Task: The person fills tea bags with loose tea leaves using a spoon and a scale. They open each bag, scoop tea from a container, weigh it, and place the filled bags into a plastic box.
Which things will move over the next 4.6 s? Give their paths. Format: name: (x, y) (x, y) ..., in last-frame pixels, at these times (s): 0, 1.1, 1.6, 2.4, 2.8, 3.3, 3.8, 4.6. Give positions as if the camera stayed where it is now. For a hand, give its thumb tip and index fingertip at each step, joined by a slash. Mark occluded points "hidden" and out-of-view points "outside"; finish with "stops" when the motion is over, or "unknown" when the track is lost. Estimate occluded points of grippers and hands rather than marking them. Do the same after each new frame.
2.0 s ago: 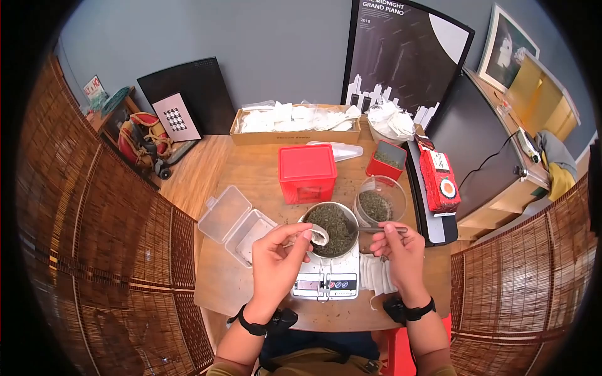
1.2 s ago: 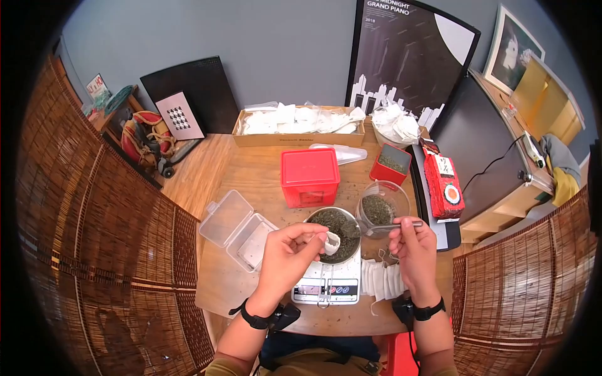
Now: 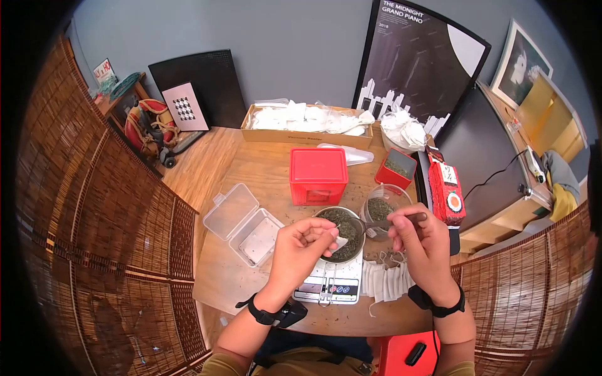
white tea bag: (337, 243) (326, 243) stops
metal spoon: (379, 224) (376, 231) (379, 232) (373, 226) (367, 235) (375, 238) (375, 237) (374, 225)
left hand: (334, 232)/(335, 227) (319, 237)/(319, 222) (322, 238)/(320, 218) (327, 231)/(322, 213) (325, 231)/(321, 213) (317, 233)/(315, 217) (320, 234)/(317, 217) (326, 229)/(321, 209)
right hand: (395, 221)/(391, 219) (393, 229)/(385, 227) (407, 225)/(395, 227) (396, 224)/(387, 220) (389, 238)/(384, 231) (386, 241)/(383, 237) (399, 231)/(389, 232) (397, 223)/(387, 221)

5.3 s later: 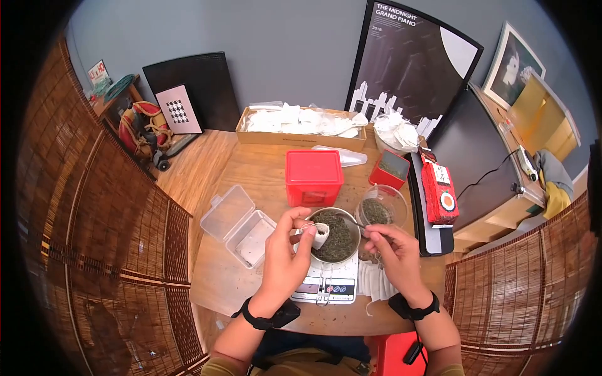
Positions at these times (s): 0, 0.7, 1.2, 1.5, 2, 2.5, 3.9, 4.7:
right hand: (374, 235)/(369, 227) (396, 227)/(385, 228) (397, 217)/(386, 218) (390, 228)/(383, 223) (380, 239)/(376, 235) (387, 232)/(378, 233) (382, 240)/(376, 232) (390, 230)/(380, 229)

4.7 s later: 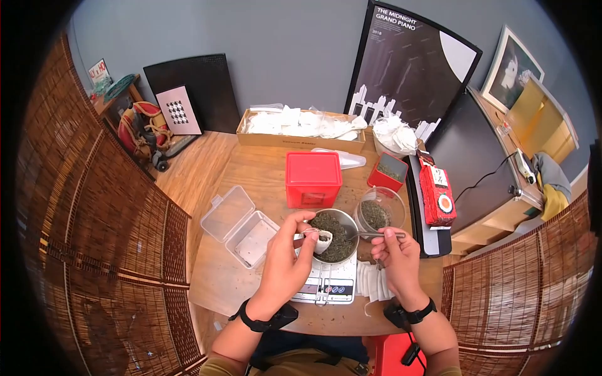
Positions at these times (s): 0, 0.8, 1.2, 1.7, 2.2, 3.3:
metal spoon: (369, 234) (368, 225) (364, 229) (359, 238) (364, 228) (381, 226)
right hand: (388, 231)/(378, 231) (392, 222)/(382, 221) (383, 237)/(374, 229) (379, 248)/(372, 240) (375, 236)/(370, 228) (407, 221)/(394, 220)

